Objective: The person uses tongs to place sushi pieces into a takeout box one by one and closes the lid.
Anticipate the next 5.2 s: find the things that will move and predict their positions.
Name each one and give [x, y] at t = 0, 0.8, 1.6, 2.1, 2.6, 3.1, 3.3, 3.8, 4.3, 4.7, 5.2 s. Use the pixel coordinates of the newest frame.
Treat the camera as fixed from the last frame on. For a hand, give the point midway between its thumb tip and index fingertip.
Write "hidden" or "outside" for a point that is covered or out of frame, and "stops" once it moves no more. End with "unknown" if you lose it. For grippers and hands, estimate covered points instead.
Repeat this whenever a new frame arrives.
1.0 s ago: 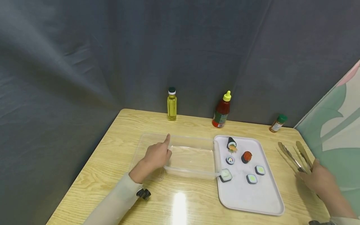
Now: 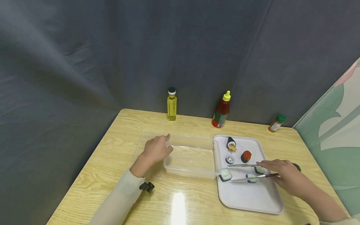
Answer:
metal tongs with black handles: [263, 171] [264, 165] [236, 153] [212, 148] [201, 149] [196, 147] [197, 148] [212, 148] [233, 151] [246, 158] [257, 166]
large square sushi roll with white top: [226, 175] [231, 163] [205, 149] [184, 147] [176, 149] stops
right hand: [267, 172] [269, 167] [241, 155] [219, 150] [207, 149] [201, 148] [203, 148] [216, 149] [241, 160] [253, 166] [265, 174]

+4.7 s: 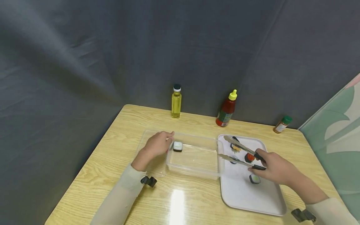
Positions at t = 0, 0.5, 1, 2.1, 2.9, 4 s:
metal tongs with black handles: [251, 159] [262, 167] [261, 167] [241, 154] [211, 153] [201, 155]
small round sushi roll: [233, 161] [233, 161] [233, 157] [211, 144] [183, 149] [175, 156]
right hand: [257, 167] [270, 175] [268, 175] [246, 163] [217, 161] [209, 163]

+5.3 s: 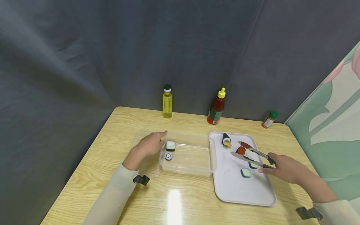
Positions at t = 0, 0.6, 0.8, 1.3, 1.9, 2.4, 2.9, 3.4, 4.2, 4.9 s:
metal tongs with black handles: [264, 161] [265, 163] [264, 162] [255, 158] [228, 154] [210, 154] [199, 154] [200, 154] [249, 158] [280, 171]
red roe sushi: [241, 151] [240, 151] [238, 149] [228, 144] [200, 145] [184, 149] [178, 153] [179, 155] stops
right hand: [268, 167] [269, 169] [268, 168] [257, 164] [233, 162] [215, 161] [205, 161] [207, 161] [251, 165] [284, 178]

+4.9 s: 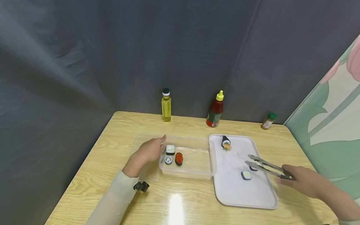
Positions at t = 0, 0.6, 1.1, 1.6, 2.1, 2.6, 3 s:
metal tongs with black handles: [280, 173] [284, 175] [272, 170] [252, 167] [223, 154] [210, 147] hidden
small square sushi roll with green center: [254, 167] [255, 163] [243, 157] [222, 154] [196, 149] [186, 144] hidden
right hand: [285, 179] [289, 183] [278, 179] [257, 175] [228, 162] [217, 154] unknown

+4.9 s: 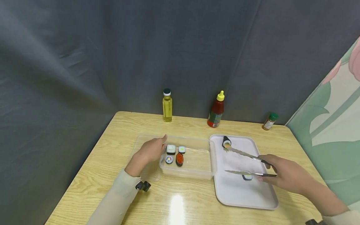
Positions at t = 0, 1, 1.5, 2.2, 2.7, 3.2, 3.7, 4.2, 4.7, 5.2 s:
metal tongs with black handles: [260, 167] [279, 173] [268, 161] [230, 153] [215, 156] [210, 158] [235, 153] [250, 151] [247, 151] [244, 149]
small square sushi roll with green center: [247, 176] [245, 172] [234, 156] [200, 154] [188, 163] [184, 170] stops
cone-shaped sushi hand roll: [227, 143] [227, 143] [227, 143] [227, 143] [227, 143] [227, 143] [227, 143] [227, 143] [226, 141] [218, 137]
left hand: [171, 140] [170, 140] [170, 140] [171, 141] [167, 146] stops
right hand: [260, 171] [281, 175] [270, 164] [233, 155] [219, 159] [215, 161] [238, 154] [251, 156] [250, 155] [247, 152]

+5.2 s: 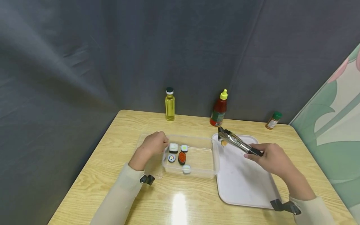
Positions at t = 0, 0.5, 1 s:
metal tongs with black handles: [247, 148] [228, 156] hidden
cone-shaped sushi hand roll: [222, 136] [202, 151] hidden
right hand: [250, 152] [232, 159] unknown

